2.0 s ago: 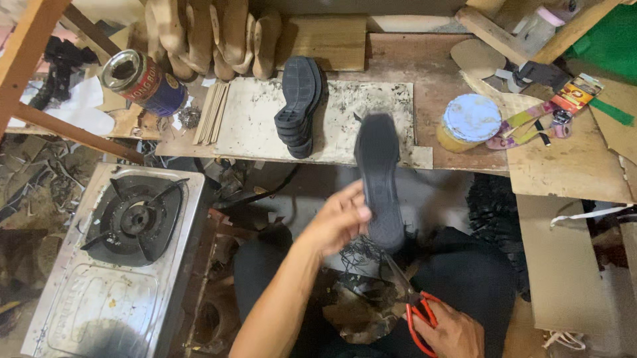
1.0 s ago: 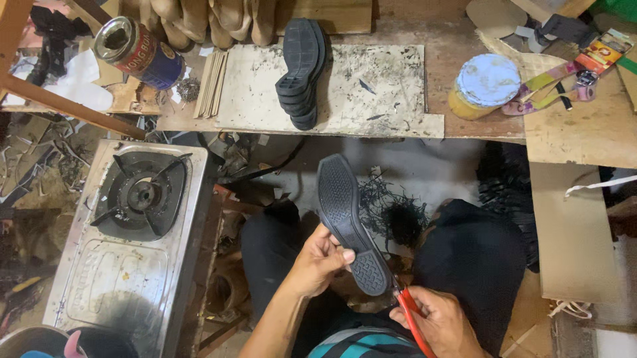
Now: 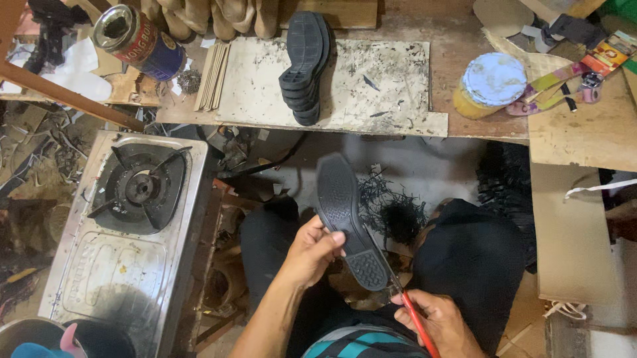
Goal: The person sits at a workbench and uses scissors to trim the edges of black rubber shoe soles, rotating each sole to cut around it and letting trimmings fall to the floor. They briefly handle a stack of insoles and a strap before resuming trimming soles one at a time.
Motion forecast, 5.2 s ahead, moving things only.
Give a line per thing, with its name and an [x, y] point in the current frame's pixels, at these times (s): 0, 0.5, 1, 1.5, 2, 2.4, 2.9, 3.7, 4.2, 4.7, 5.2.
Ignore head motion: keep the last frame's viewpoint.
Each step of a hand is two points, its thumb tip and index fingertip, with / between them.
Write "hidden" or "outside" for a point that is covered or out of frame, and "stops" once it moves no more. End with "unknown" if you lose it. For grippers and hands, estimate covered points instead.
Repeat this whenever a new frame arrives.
black rubber sole: [349, 222] [349, 229] [352, 231] [365, 241] [369, 249] [365, 241] [348, 237] [352, 258] [358, 268] [345, 251] [344, 254]
red-handled scissors: [404, 297] [403, 297] [406, 298] [411, 297] [414, 293] [412, 279] [391, 268] [395, 279] [391, 266] [402, 279] [400, 280]
left hand: [342, 237]/[346, 220] [353, 241]/[351, 221] [359, 241]/[358, 224] [368, 253]/[369, 232] [372, 263]/[375, 243] [361, 255]/[360, 226] [340, 241]/[337, 221] [341, 253]/[342, 231] [346, 264]/[351, 242] [337, 247]/[343, 235] [336, 250]/[344, 239]
right hand: [398, 313]/[392, 299] [393, 308]/[394, 311] [391, 300]/[392, 308] [394, 305]/[387, 287] [398, 305]/[392, 283] [400, 310]/[405, 302] [380, 293]/[398, 264] [382, 303]/[400, 277] [379, 292]/[397, 273] [390, 303]/[401, 277] [391, 308]/[399, 277]

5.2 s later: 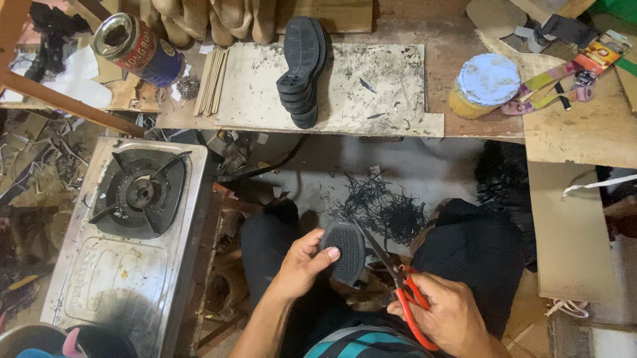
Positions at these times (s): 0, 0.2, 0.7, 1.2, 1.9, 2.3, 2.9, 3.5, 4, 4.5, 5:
black rubber sole: [344, 255] [336, 254] [336, 267] [368, 290] [333, 229] [305, 221] [307, 230] [315, 240] [320, 244] [321, 246] [329, 261]
red-handled scissors: [400, 279] [406, 284] [410, 288] [411, 272] [401, 260] [391, 284] [392, 291] [391, 300] [384, 289] [387, 293] [387, 298]
left hand: [336, 252]/[344, 240] [330, 250]/[338, 236] [333, 265]/[347, 249] [365, 290]/[380, 270] [335, 239]/[333, 219] [308, 232]/[302, 207] [312, 243]/[306, 217] [304, 246]/[316, 227] [327, 253]/[325, 225] [323, 253]/[323, 230] [329, 257]/[327, 231]
right hand: [392, 308]/[399, 277] [400, 313]/[411, 288] [410, 321]/[413, 286] [401, 303]/[411, 290] [388, 286]/[395, 276] [382, 307]/[395, 270] [383, 317]/[395, 293] [385, 327]/[395, 304] [373, 314]/[386, 283] [379, 321]/[389, 291] [379, 324]/[395, 304]

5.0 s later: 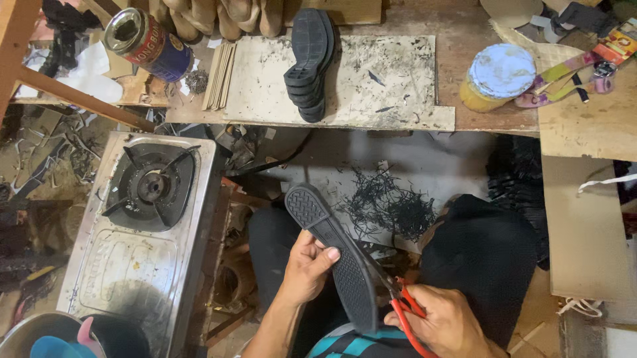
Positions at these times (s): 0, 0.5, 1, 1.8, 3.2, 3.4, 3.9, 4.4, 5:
black rubber sole: [336, 256] [339, 262] [348, 274] [358, 277] [346, 250] [345, 256] [356, 260] [339, 242] [337, 264]
red-handled scissors: [394, 292] [392, 294] [389, 288] [389, 278] [405, 279] [418, 290] [413, 283] [435, 278] [395, 259]
left hand: [336, 251]/[335, 225] [341, 256]/[341, 232] [350, 269]/[352, 247] [359, 278]/[365, 254] [337, 251]/[343, 237] [333, 256]/[343, 243] [346, 258]/[356, 241] [337, 264]/[340, 217] [312, 217]/[350, 233]
right hand: [386, 318]/[402, 299] [388, 323]/[399, 305] [384, 311]/[387, 292] [386, 299]/[389, 283] [396, 310]/[409, 278] [414, 323]/[422, 283] [403, 318]/[413, 274] [429, 307]/[439, 280] [385, 283]/[405, 255]

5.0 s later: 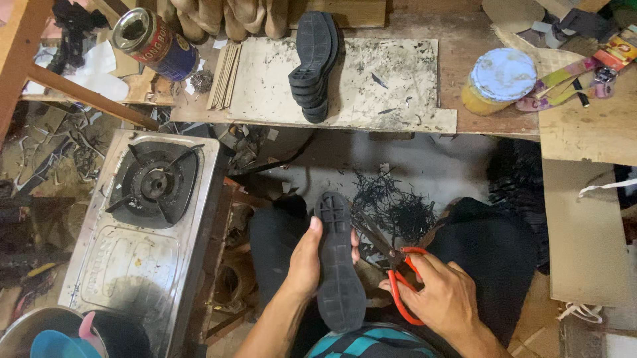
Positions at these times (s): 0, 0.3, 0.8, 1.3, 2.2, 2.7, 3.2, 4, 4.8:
black rubber sole: [337, 264] [339, 266] [329, 280] [320, 293] [324, 232] [292, 45] [316, 49] [317, 42] [314, 60]
red-handled scissors: [395, 260] [400, 254] [413, 260] [420, 266] [434, 272] [421, 266] [419, 266] [408, 104] [406, 96]
left hand: [313, 217]/[351, 233] [320, 222]/[355, 243] [329, 231]/[352, 261] [337, 245]/[349, 281] [340, 245]/[324, 193] [301, 63]/[245, 39] [317, 79]/[305, 71] [336, 46]/[330, 65] [327, 78]/[299, 33]
right hand: [385, 283]/[405, 255] [393, 279]/[412, 252] [411, 285]/[425, 259] [428, 296]/[436, 259] [429, 290]/[440, 266] [417, 282]/[432, 255] [416, 283]/[422, 257] [411, 108]/[421, 89] [406, 230]/[415, 212]

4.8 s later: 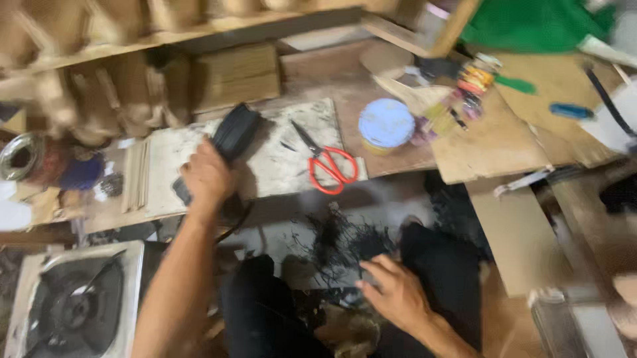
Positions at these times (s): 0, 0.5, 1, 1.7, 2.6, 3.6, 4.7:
black rubber sole: [225, 142] [307, 205] [458, 343] outside hidden hidden hidden
stack of black rubber soles: [221, 152] [338, 208] outside outside outside outside outside
left hand: [243, 155]/[202, 123] [318, 226]/[315, 212] [463, 336]/[454, 321] [440, 336]/[431, 310] [429, 342]/[418, 320] [438, 350]/[435, 328] outside
right hand: [357, 283]/[361, 261] [359, 343]/[386, 289] outside outside outside outside outside

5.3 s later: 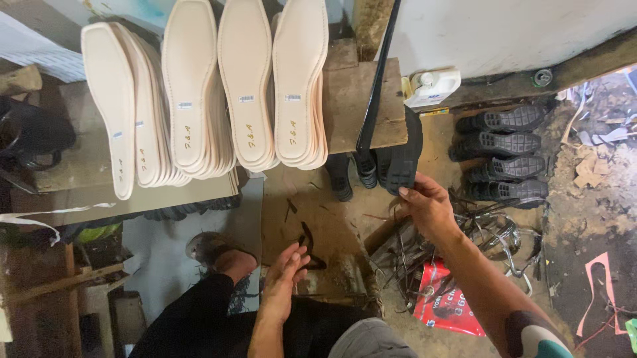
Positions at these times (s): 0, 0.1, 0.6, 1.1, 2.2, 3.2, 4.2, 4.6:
stack of black rubber soles: [339, 177] [339, 177] [339, 177] [339, 177] hidden hidden [451, 129] [446, 128]
left hand: [299, 242]/[300, 233] [298, 243]/[300, 233] [297, 247]/[298, 235] [300, 245]/[299, 237] [311, 241]/[312, 233] [313, 249]/[314, 242] [316, 248]/[311, 240] [323, 242]/[316, 235]
right hand: [396, 181]/[394, 162] [398, 180]/[396, 159] [408, 160]/[406, 149] [407, 153]/[411, 148] [317, 190]/[330, 179] [316, 217]/[324, 182] [434, 144]/[429, 142] [427, 141]/[426, 152]

